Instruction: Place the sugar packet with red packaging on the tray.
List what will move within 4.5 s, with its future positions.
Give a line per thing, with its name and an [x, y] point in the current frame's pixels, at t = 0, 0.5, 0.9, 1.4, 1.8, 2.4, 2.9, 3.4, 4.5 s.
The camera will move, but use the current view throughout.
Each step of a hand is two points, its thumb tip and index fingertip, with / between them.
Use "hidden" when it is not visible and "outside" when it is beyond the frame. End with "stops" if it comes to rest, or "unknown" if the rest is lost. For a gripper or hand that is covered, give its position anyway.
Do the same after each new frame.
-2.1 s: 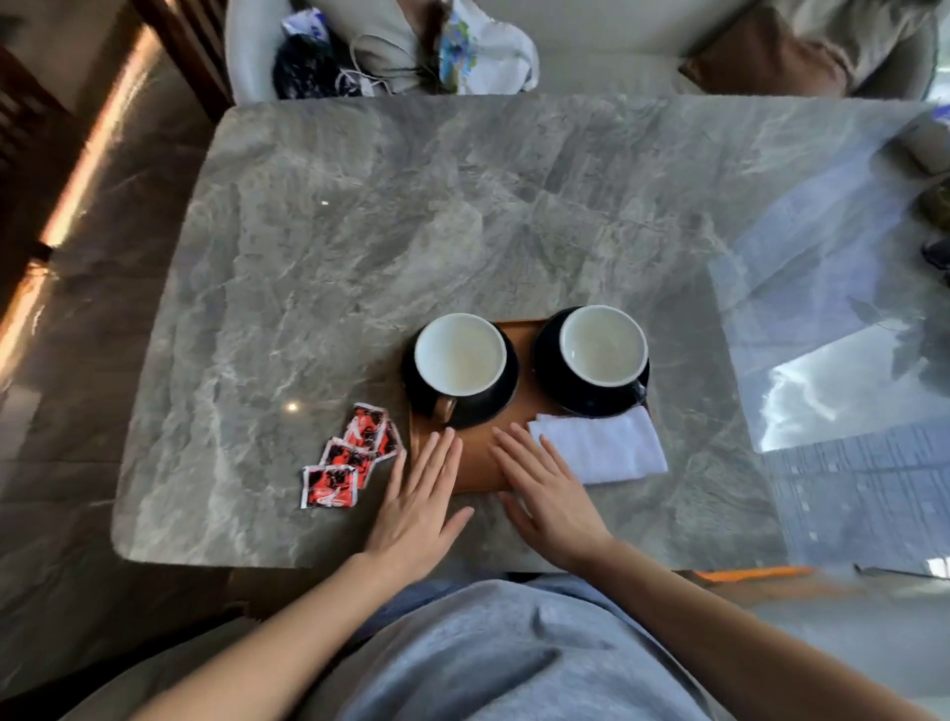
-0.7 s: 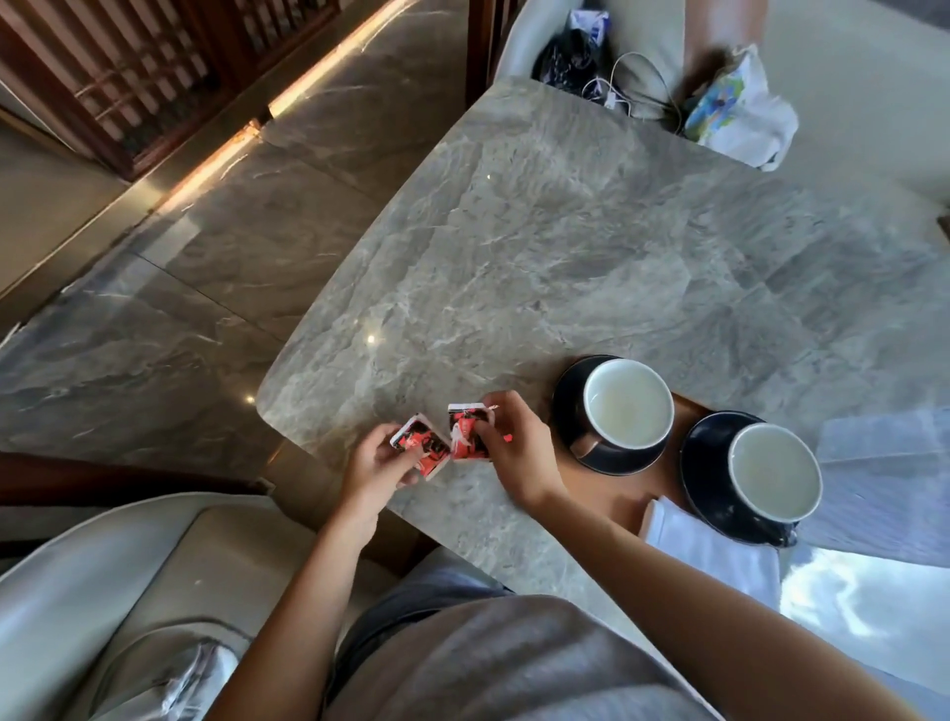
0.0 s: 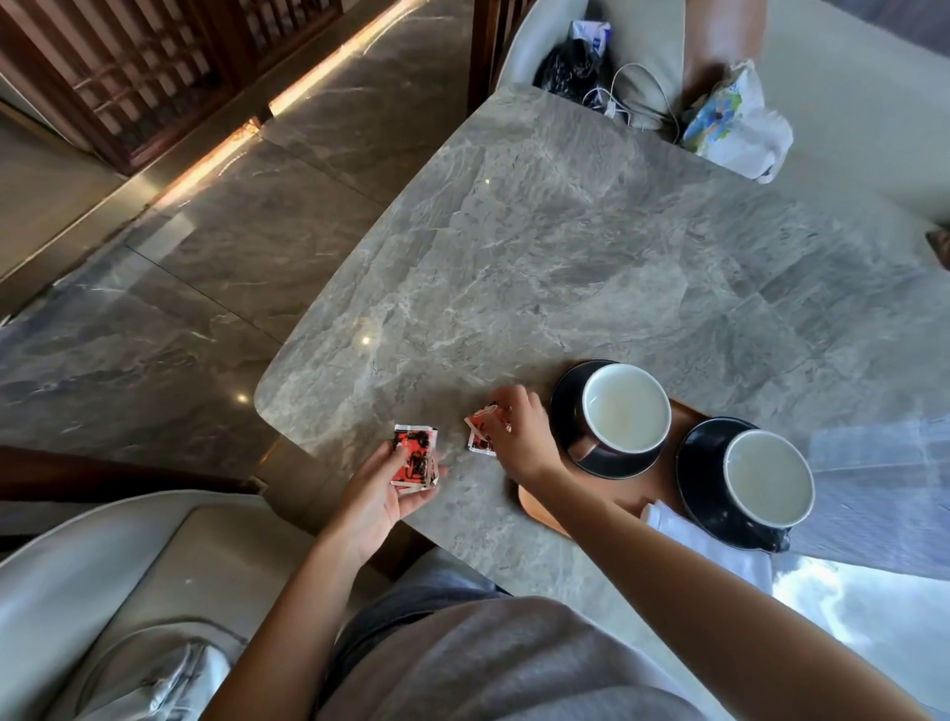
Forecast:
red sugar packets: [414, 456] [415, 457] [433, 459] [447, 454] [434, 457] [451, 454] [474, 472] [475, 476] [574, 504]
left hand: [409, 448]/[423, 435] [411, 463]/[428, 438] [423, 446]/[448, 447] [450, 470]/[465, 444] [436, 467]/[449, 444] [439, 441]/[470, 443] [475, 476]/[489, 455] [479, 458]/[494, 443] [559, 519]/[588, 468]
right hand: [486, 416]/[493, 405] [489, 447]/[482, 416] [455, 470]/[449, 414] [446, 474]/[450, 408] [510, 442]/[494, 397] [514, 412]/[474, 388] [470, 436]/[446, 406] [462, 489]/[459, 418] [574, 504]/[593, 480]

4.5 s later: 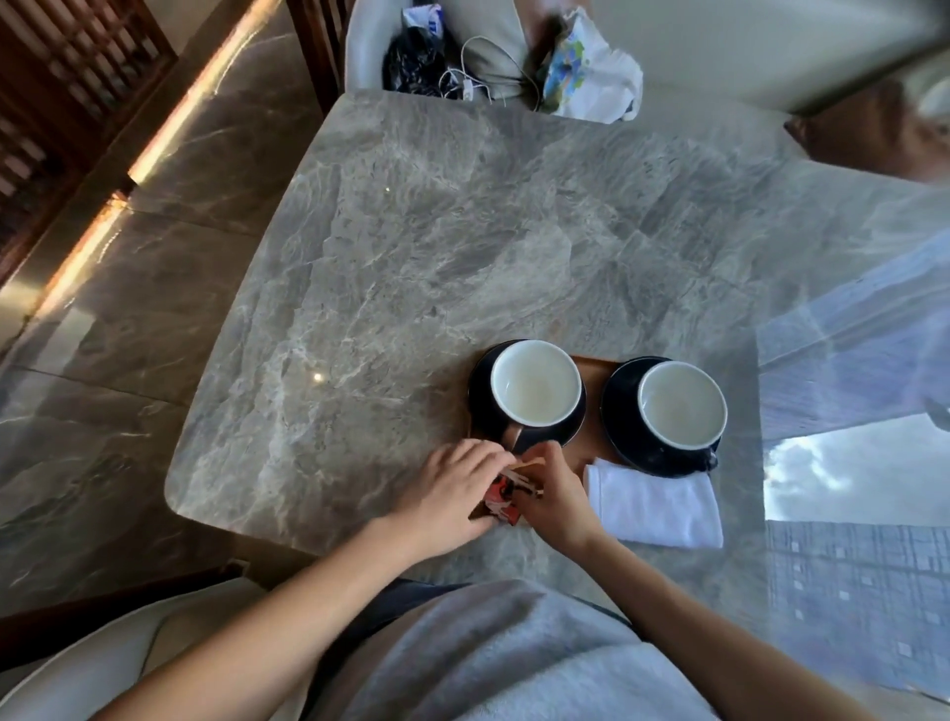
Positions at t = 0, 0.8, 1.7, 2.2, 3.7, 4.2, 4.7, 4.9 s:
left hand: [502, 513]/[515, 454] [497, 502]/[508, 452] [497, 512]/[507, 469] [556, 482]/[565, 490] [498, 357]/[503, 365] [551, 333]/[557, 320] [691, 388]/[697, 363] [670, 390]/[671, 360]
right hand: [515, 492]/[526, 462] [552, 453]/[528, 480] [534, 450]/[510, 462] [591, 385]/[566, 368] [565, 399]/[561, 385] [637, 452]/[619, 448] [671, 448]/[668, 439] [691, 442]/[691, 425]

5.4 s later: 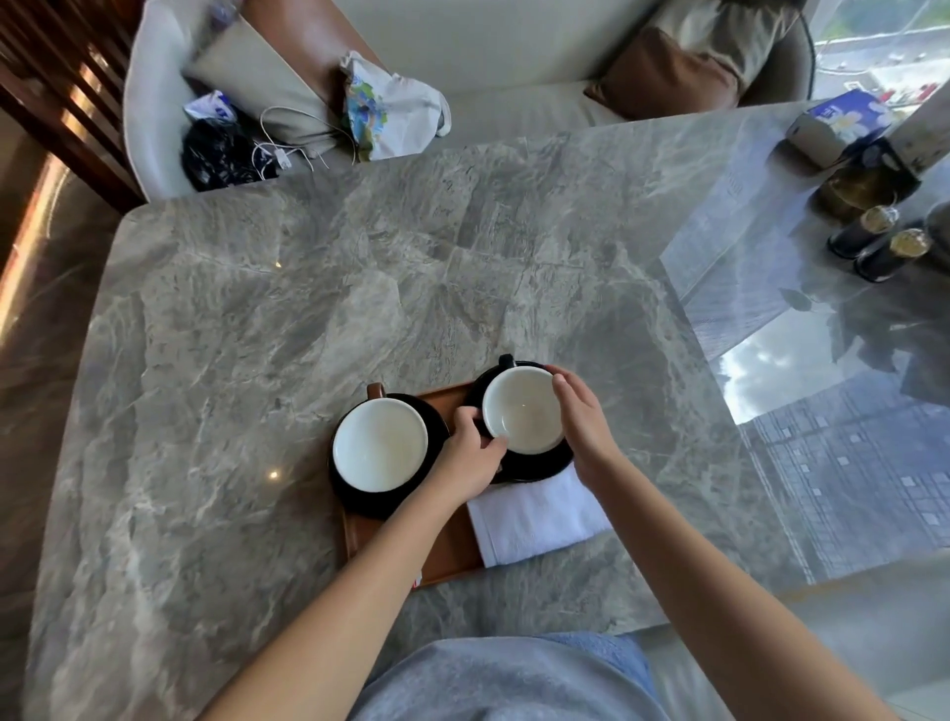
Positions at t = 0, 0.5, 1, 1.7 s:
folded white towel: [537, 511] [537, 511] [539, 512] [515, 518]
left hand: [504, 434]/[481, 415] [504, 436]/[476, 419] [503, 576]/[532, 543] [478, 557]/[512, 526]
right hand: [558, 376]/[539, 367] [562, 377]/[550, 367] [586, 536]/[584, 508] [559, 535]/[556, 506]

